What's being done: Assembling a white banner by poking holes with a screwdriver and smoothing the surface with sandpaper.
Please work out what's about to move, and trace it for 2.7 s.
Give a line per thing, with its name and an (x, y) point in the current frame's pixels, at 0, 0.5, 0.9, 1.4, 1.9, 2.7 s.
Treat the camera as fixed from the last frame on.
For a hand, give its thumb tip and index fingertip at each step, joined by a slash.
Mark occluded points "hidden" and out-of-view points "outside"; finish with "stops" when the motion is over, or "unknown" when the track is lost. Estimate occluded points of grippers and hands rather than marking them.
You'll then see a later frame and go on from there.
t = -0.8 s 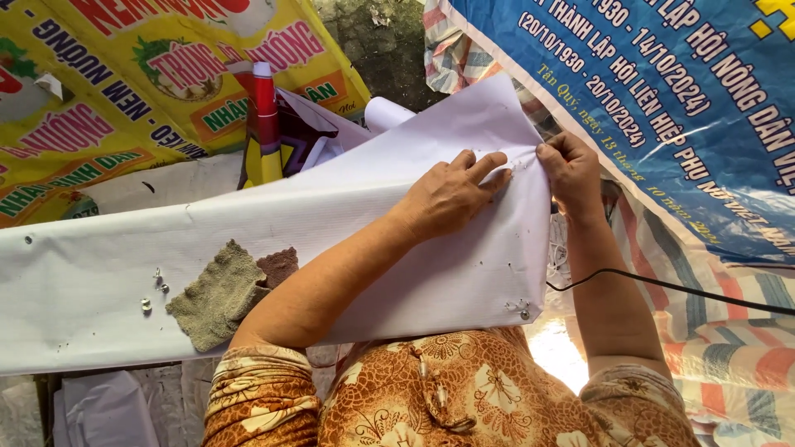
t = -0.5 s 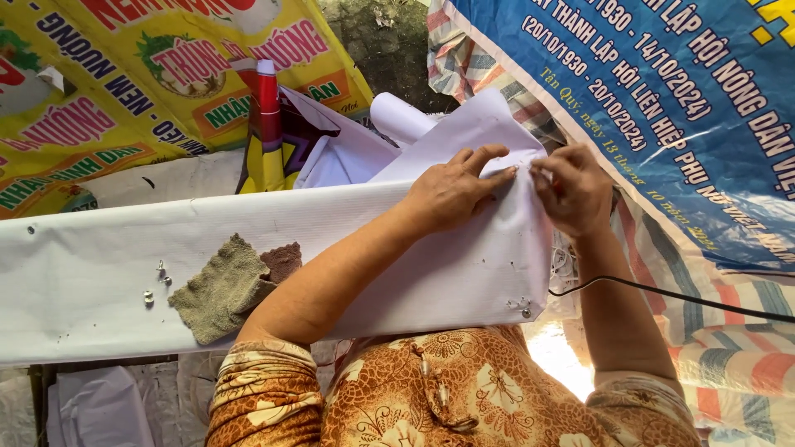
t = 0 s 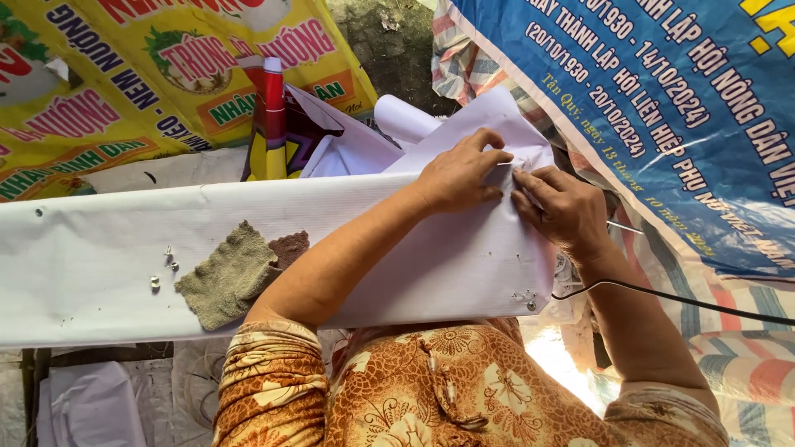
white banner: (329, 242) (268, 259) (210, 259) (222, 229) (252, 234) (328, 239)
small metal screw: (155, 284) hidden hidden hidden (123, 285) (213, 224)
left hand: (496, 193)/(509, 162) (229, 225)/(209, 189) (216, 235)/(197, 194) (276, 205)/(270, 157) (167, 271)/(157, 266) (229, 215)/(224, 217)
right hand: (512, 189)/(512, 174) (508, 186)/(521, 173) (517, 182)/(536, 170) (518, 185)/(537, 153) (533, 179)/(552, 165) (507, 196)/(512, 165)

